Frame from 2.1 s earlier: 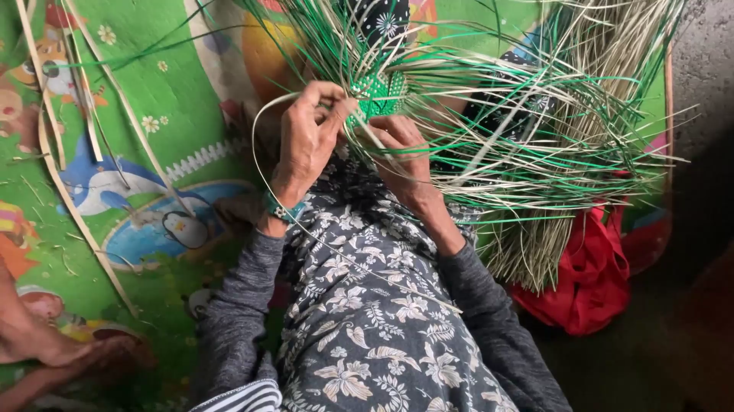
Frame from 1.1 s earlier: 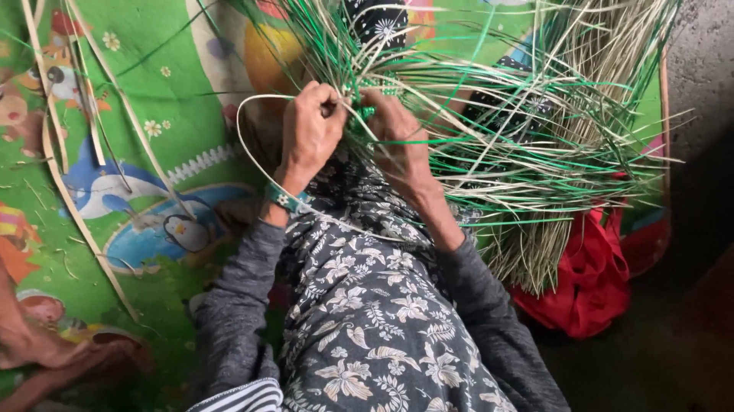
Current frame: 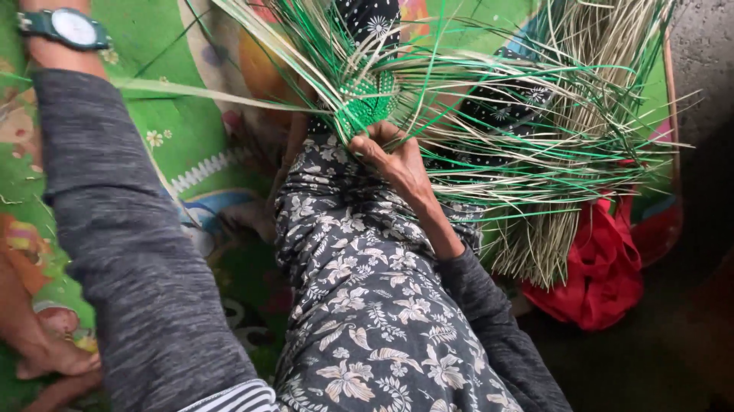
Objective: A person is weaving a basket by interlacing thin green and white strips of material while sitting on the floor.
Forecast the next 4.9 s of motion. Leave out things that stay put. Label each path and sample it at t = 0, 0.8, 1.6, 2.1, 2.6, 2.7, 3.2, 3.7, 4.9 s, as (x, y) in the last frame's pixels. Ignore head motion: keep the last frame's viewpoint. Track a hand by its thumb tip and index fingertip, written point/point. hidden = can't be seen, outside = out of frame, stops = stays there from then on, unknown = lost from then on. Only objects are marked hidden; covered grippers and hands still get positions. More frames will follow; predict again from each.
green and white woven basket: (366, 105) (373, 103) (380, 98) (387, 98) (386, 105) (385, 108) (376, 109) (375, 106) (371, 102)
left hand: outside/(218, 4) (353, 105)/(347, 109) (356, 96)/(358, 106) (359, 101)/(364, 111) (333, 120)/(309, 100) (347, 125)/(315, 93) (208, 123)/(122, 98) (350, 110)/(345, 115) (335, 120)/(347, 123)
right hand: (347, 142)/(355, 145) (483, 114)/(529, 82) (381, 111)/(387, 93) (371, 106)/(372, 107) (328, 176)/(321, 133) (313, 180)/(306, 140) (378, 177)/(390, 143) (394, 176)/(400, 147) (358, 134)/(341, 114)

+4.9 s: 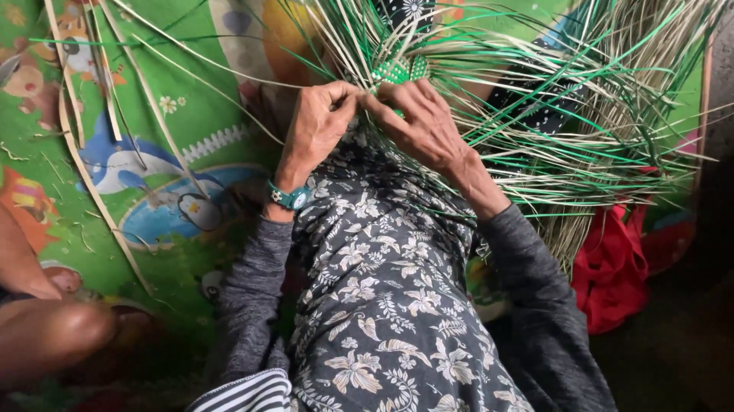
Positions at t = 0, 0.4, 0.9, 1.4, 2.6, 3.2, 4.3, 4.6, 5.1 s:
left hand: (356, 100)/(368, 104) (359, 99)/(362, 101) (356, 104)/(363, 99) (360, 102)/(362, 112) (354, 104)/(359, 100) (357, 103)/(370, 99) (368, 101)/(357, 95) stops
right hand: (378, 117)/(364, 95) (366, 107)/(360, 90) (367, 106)/(358, 94) (501, 84)/(436, 1) (370, 90)/(372, 84) (371, 96)/(371, 84) (364, 83)/(365, 73) (381, 103)/(387, 97) (389, 92)/(384, 75)

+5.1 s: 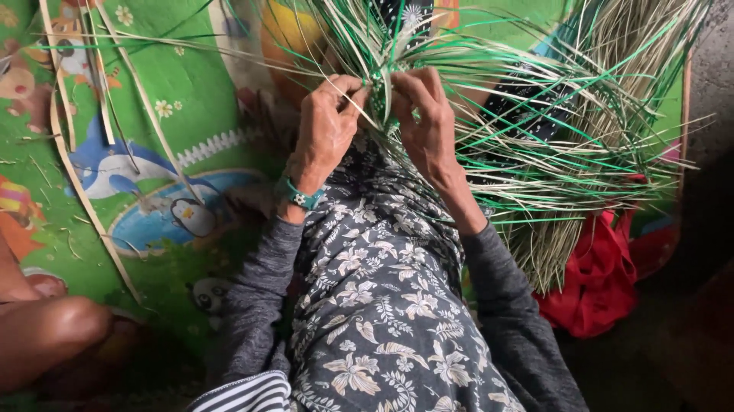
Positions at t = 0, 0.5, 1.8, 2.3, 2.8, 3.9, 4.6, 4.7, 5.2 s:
right hand: (393, 96)/(388, 78) (372, 76)/(372, 65) (372, 88)/(381, 83) (370, 85)/(376, 85) (393, 121)/(394, 111) (509, 84)/(556, 54) (406, 95)/(416, 88) (407, 90)/(418, 62) (397, 99)/(400, 91)

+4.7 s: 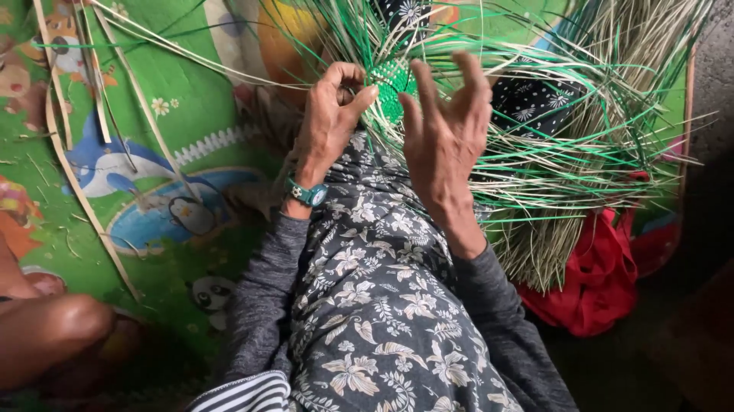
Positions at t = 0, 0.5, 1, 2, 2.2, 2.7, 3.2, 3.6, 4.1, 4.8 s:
green and white woven basket: (392, 89) (393, 85) (390, 92) (394, 90) (390, 86) (392, 93) (394, 99) (397, 98) stops
left hand: (375, 95)/(367, 80) (374, 94)/(366, 90) (378, 98)/(377, 91) (371, 94)/(363, 97) (367, 89)/(360, 87) (375, 104)/(363, 103) (371, 102)/(368, 92) (373, 103)/(372, 94) stops
right hand: (403, 89)/(414, 61) (393, 98)/(396, 90) (390, 68)/(384, 57) (371, 159)/(397, 112) (340, 146)/(376, 100) (377, 156)/(386, 120) (365, 164)/(375, 128) (373, 85)/(379, 81) (296, 187)/(285, 158) (307, 191)/(296, 165)

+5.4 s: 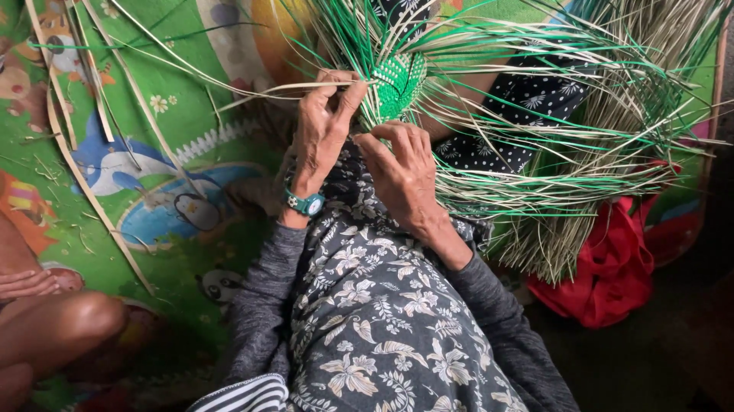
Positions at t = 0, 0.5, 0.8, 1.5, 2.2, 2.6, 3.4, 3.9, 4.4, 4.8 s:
green and white woven basket: (397, 86) (395, 88) (391, 86) (383, 85) (378, 85) (381, 84) (383, 84) (371, 95) (373, 94) (382, 88)
left hand: (362, 90)/(363, 89) (367, 127)/(359, 158) (357, 86)/(348, 92) (350, 88)/(345, 91) (336, 104)/(339, 82) (346, 96)/(347, 90) (354, 97)/(351, 102) (352, 97)/(349, 99) (352, 95)/(347, 97) (354, 94)/(351, 105)
right hand: (360, 149)/(359, 135) (366, 144)/(363, 140) (360, 151)/(358, 135) (366, 139)/(363, 132) (343, 76)/(348, 76) (372, 120)/(376, 120) (359, 113)/(369, 116) (356, 82)/(378, 86) (348, 70)/(348, 58) (383, 120)/(375, 125)

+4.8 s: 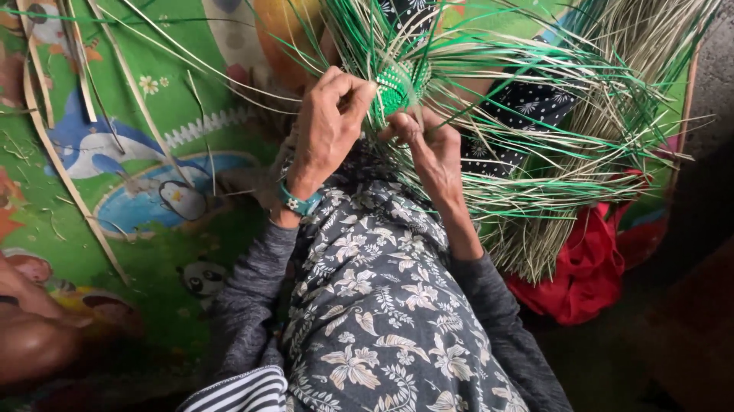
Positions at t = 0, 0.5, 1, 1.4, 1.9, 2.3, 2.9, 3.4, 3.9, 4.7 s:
left hand: (371, 91)/(366, 102) (375, 94)/(369, 100) (375, 98)/(380, 94) (371, 84)/(357, 97) (377, 81)/(375, 75) outside (359, 91)/(356, 87) (351, 89)/(355, 85) (372, 81)/(366, 88) (371, 88)/(360, 77)
right hand: (399, 119)/(387, 123) (384, 111)/(390, 117) (387, 96)/(389, 99) (481, 130)/(496, 116) (363, 144)/(367, 105) (373, 146)/(366, 113) (377, 153)/(375, 113) (369, 154)/(379, 117) (368, 157)/(383, 118) (387, 71)/(371, 48)

